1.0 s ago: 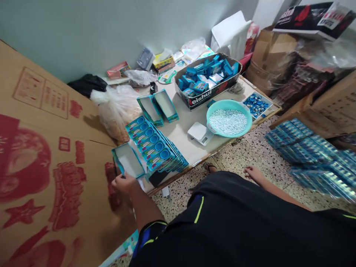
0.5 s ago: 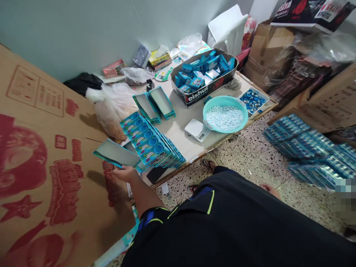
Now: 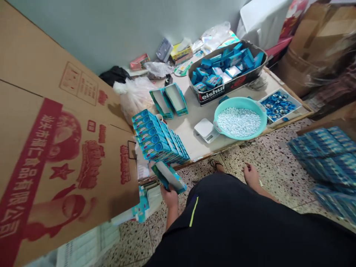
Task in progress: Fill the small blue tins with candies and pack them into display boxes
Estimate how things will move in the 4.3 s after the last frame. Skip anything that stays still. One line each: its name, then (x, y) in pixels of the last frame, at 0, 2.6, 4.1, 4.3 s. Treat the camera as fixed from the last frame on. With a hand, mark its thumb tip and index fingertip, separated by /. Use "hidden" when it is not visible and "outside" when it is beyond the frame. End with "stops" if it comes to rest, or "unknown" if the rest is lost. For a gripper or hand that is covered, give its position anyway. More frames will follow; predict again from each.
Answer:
open blue display box: (169, 177) (195, 143) (196, 148) (196, 148)
red plastic stool with pale seat: hidden (256, 251) (265, 261) hidden
left hand: (169, 183)/(165, 183) (233, 217)/(235, 220) (223, 204)/(223, 207) (179, 174)/(176, 174)
right hand: (245, 166)/(241, 164) (205, 155)/(206, 155) (202, 147)/(200, 149) (202, 147)/(198, 146)

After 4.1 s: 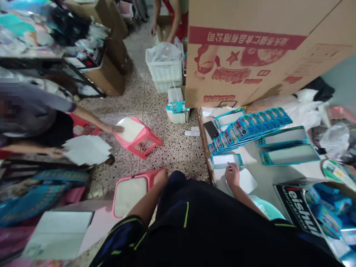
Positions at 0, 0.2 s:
left hand: (173, 172)/(170, 171) (203, 138)/(203, 135)

